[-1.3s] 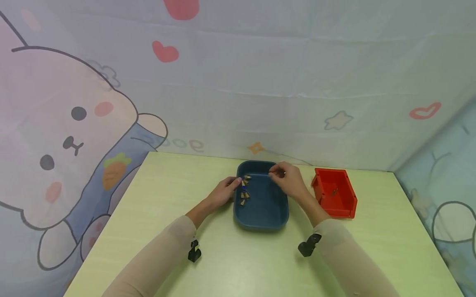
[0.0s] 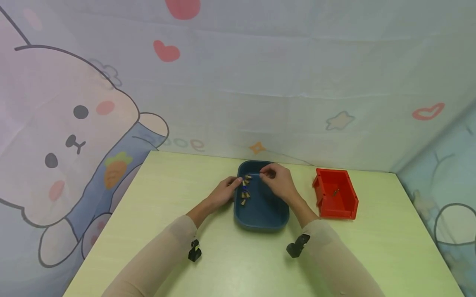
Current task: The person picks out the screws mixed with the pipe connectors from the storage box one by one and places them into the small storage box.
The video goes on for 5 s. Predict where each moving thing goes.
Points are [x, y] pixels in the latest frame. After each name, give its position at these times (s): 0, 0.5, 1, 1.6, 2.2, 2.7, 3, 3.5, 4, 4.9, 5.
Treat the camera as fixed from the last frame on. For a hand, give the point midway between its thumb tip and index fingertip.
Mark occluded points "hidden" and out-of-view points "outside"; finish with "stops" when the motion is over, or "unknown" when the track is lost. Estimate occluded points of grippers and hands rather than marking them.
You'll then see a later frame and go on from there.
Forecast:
right hand: [257, 173] [257, 173] [251, 174] [249, 177] [248, 182] [247, 186] [247, 187] [249, 187] [249, 188] [249, 185] [249, 184]

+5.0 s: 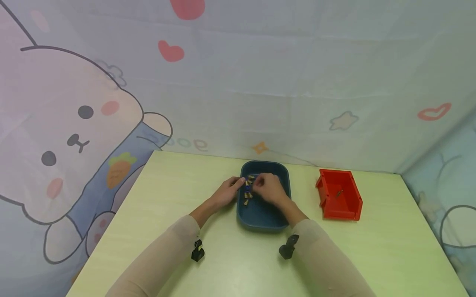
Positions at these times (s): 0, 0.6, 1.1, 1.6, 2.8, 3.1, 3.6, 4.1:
small metal screw: [251, 186] [253, 183] [261, 183] [265, 185] [275, 182] [282, 179] [294, 177] [303, 175]
right hand: [252, 184] [252, 182] [261, 183] [265, 184] [274, 182] [281, 179] [291, 178] [300, 176]

